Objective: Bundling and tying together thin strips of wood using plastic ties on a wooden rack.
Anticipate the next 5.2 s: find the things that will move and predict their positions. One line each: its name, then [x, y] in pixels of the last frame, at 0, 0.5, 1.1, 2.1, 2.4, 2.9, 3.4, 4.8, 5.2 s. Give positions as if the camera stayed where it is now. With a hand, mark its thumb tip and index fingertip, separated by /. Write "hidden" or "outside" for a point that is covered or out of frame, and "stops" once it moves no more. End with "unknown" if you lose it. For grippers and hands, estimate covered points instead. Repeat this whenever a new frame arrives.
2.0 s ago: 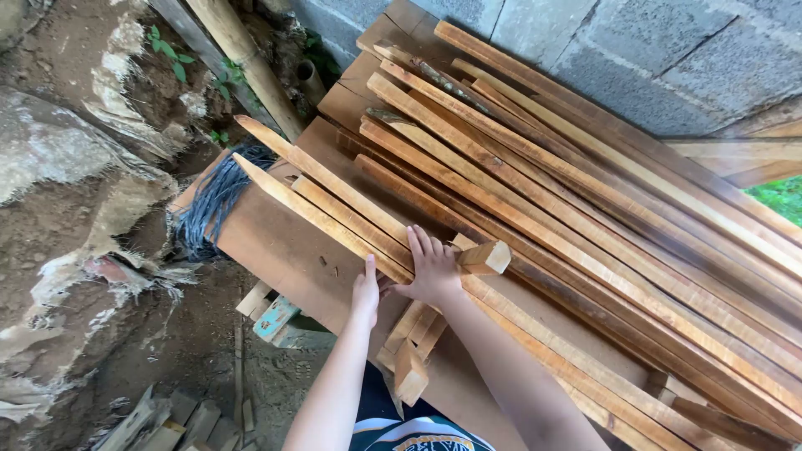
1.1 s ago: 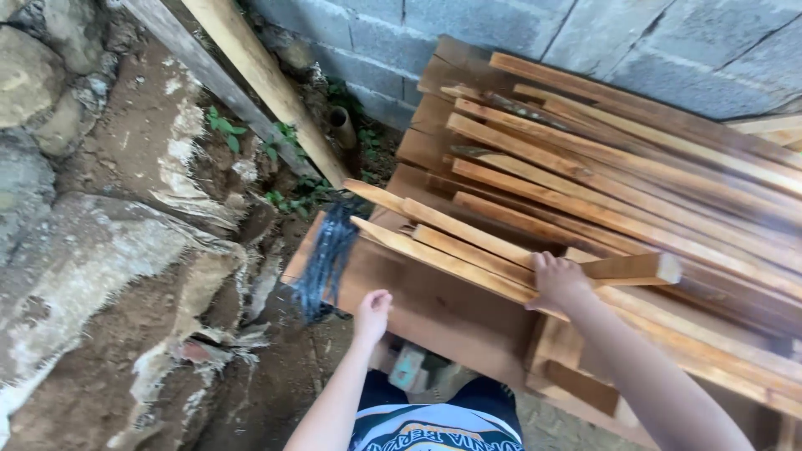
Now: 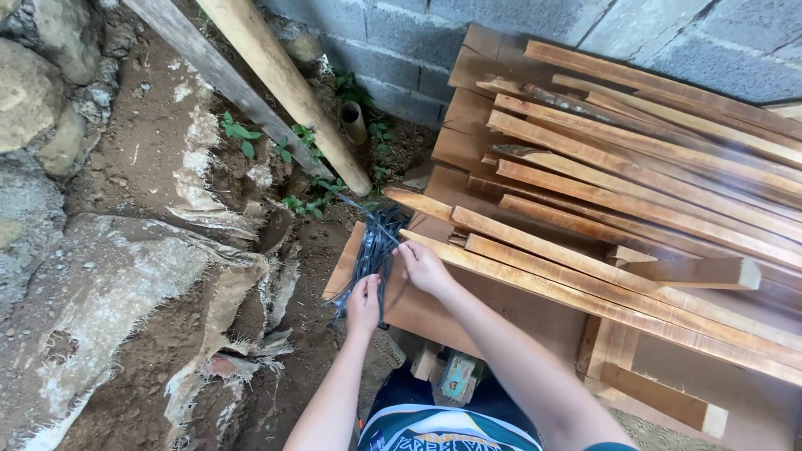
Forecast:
dark plastic tie strip: [396, 246] [517, 302] [600, 322] [596, 338] [635, 358] [613, 288] [599, 261] [589, 280] [580, 273]
left hand: [372, 279]/[380, 279] [430, 283]/[430, 282] [519, 318]/[510, 321] [542, 329]/[555, 335] [591, 341]/[595, 349] [612, 282]/[618, 280] [623, 292]/[617, 310] [601, 284]/[582, 284] [580, 277]/[577, 282]
right hand: [402, 247]/[394, 256] [569, 234]/[563, 227] [553, 233]/[554, 255] [626, 302]/[618, 280] [632, 307]/[624, 296] [630, 267]/[617, 243] [596, 263]/[588, 265] [595, 262]/[598, 276] [591, 273]/[594, 270]

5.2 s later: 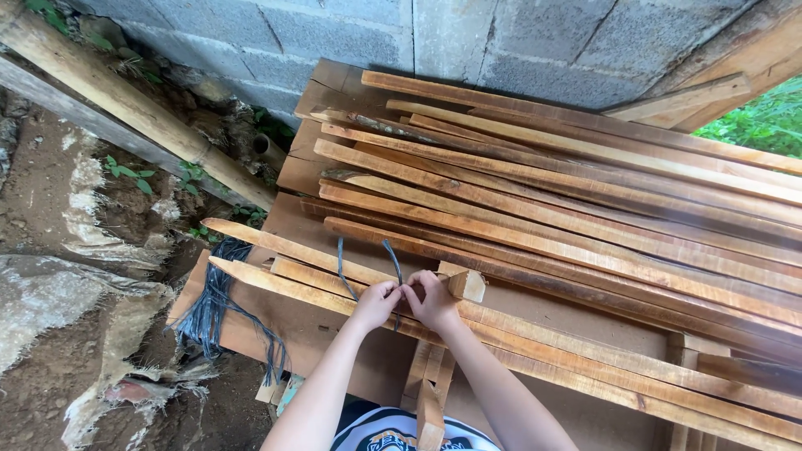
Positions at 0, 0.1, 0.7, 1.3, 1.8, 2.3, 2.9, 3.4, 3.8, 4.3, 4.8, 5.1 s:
dark plastic tie strip: [399, 288] [400, 290] [401, 293] [402, 294] [407, 289] [408, 284] [409, 280] [415, 273] [410, 287] [407, 287] [414, 268] [412, 285]
left hand: [402, 292]/[404, 298] [403, 292]/[404, 301] [403, 290]/[404, 298] [404, 286]/[400, 291] [405, 281]/[404, 288] [413, 288]/[413, 281] [411, 272]/[408, 282] [412, 280]/[404, 294] [403, 296]/[406, 314] [404, 302]/[405, 320] [412, 273]/[410, 293] [411, 294]/[406, 318]
right hand: [404, 288]/[408, 284] [409, 296]/[400, 287] [413, 297]/[413, 301] [409, 291]/[407, 286] [412, 283]/[409, 283] [413, 273]/[412, 273] [412, 282]/[406, 277] [420, 264]/[413, 265] [417, 256]/[413, 259] [410, 256]/[409, 255] [418, 250]/[413, 252] [416, 271]/[414, 272]

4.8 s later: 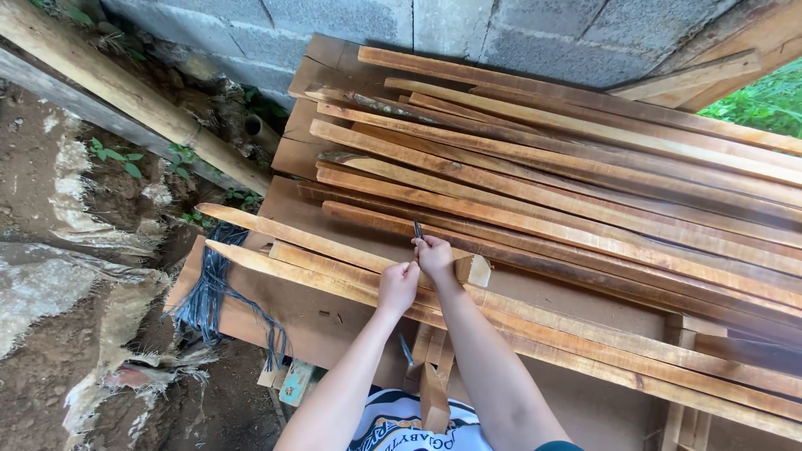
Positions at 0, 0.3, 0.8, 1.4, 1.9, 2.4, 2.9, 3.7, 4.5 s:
dark plastic tie strip: [416, 259] [414, 276] [414, 255] [416, 261] [414, 276] stops
left hand: [415, 265]/[413, 286] [415, 287]/[410, 312] [405, 259]/[418, 287] [413, 276]/[409, 283] [412, 283]/[410, 294] [418, 277]/[417, 299] [417, 275]/[414, 292] stops
right hand: [419, 240]/[414, 241] [417, 261]/[415, 261] [418, 253]/[416, 252] [418, 248]/[413, 249] [413, 260]/[422, 263] [416, 255]/[423, 259] [421, 249]/[423, 253] [419, 265]/[415, 278] [424, 267]/[421, 265]

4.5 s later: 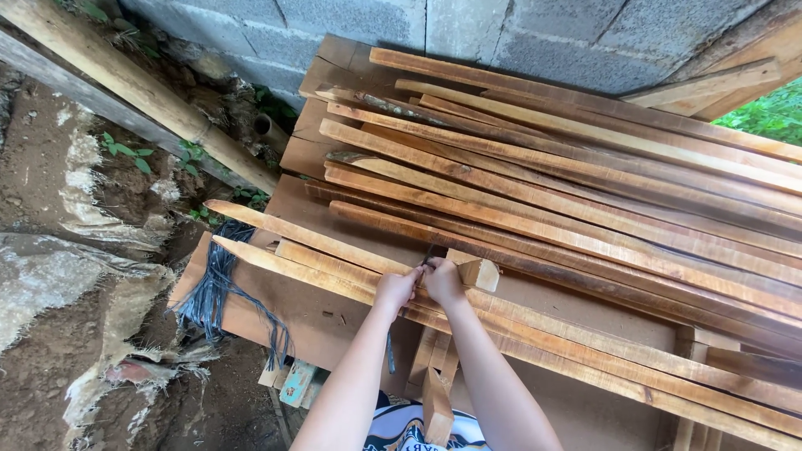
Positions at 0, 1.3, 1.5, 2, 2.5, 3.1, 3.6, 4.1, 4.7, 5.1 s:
dark plastic tie strip: [419, 278] [418, 275] [417, 271] [416, 268] [415, 275] [411, 286] [417, 269] [422, 258] stops
left hand: [421, 271]/[415, 291] [417, 271]/[416, 288] [415, 274]/[416, 288] [417, 275]/[417, 290] [407, 280]/[421, 295] [389, 328]/[392, 345] [383, 232]/[379, 231] [412, 265]/[417, 261] [418, 257]/[417, 256] [416, 259]/[417, 259]
right hand: [427, 268]/[424, 266] [419, 262]/[423, 264] [420, 255]/[417, 265] [417, 252]/[414, 258] [414, 249]/[414, 257] [419, 243]/[413, 251] [418, 245]/[412, 256] [423, 249]/[418, 257] [424, 249]/[421, 258] [428, 257]/[423, 260]

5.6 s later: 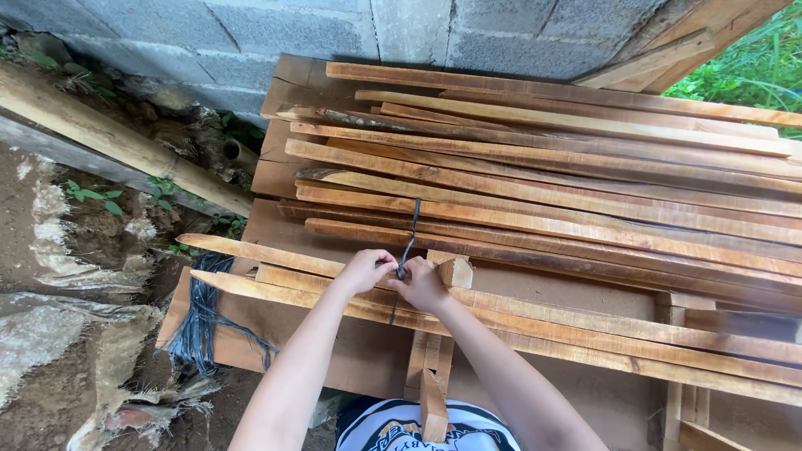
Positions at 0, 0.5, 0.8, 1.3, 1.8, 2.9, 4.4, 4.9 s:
left hand: [393, 268]/[394, 267] [382, 264]/[383, 265] [387, 261]/[386, 262] [399, 264]/[391, 261] [406, 274]/[400, 275] [379, 319]/[376, 282] [209, 337]/[205, 335] [218, 341]/[224, 337]
right hand: [392, 285]/[403, 279] [411, 300]/[418, 302] [410, 304]/[417, 307] [400, 252]/[395, 256] [402, 247]/[395, 251] [380, 305]/[398, 266] [209, 333]/[218, 326] [218, 309]/[217, 308]

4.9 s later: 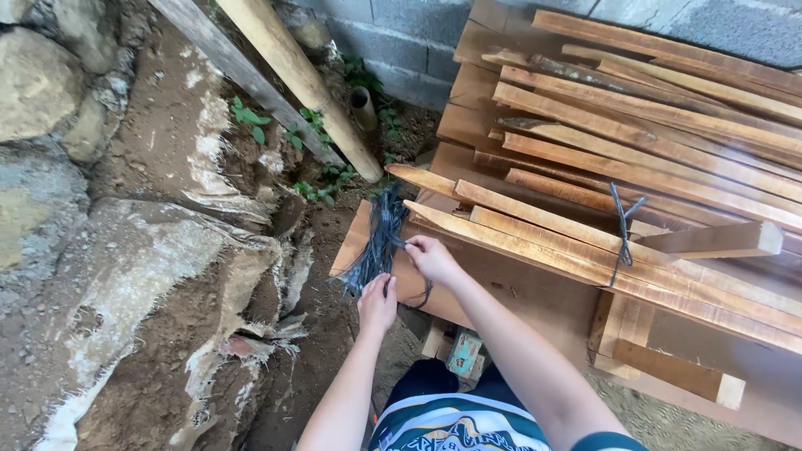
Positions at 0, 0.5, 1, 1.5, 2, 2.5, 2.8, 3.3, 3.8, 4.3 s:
dark plastic tie strip: [409, 248] [508, 239] [705, 290] outside outside [794, 407] [756, 400] [737, 392] [757, 423] [758, 414]
left hand: [394, 280]/[390, 278] [401, 283]/[392, 278] [656, 297]/[650, 296] outside [790, 337]/[779, 335] [761, 426]/[746, 419] [742, 390]/[715, 387] [710, 366]/[711, 364] [686, 342]/[651, 340] outside
right hand: [409, 247]/[404, 247] [505, 242]/[501, 250] [732, 306]/[719, 304] outside outside outside outside/[769, 397] [780, 404]/[764, 400] [773, 368]/[745, 374] outside/[795, 361]

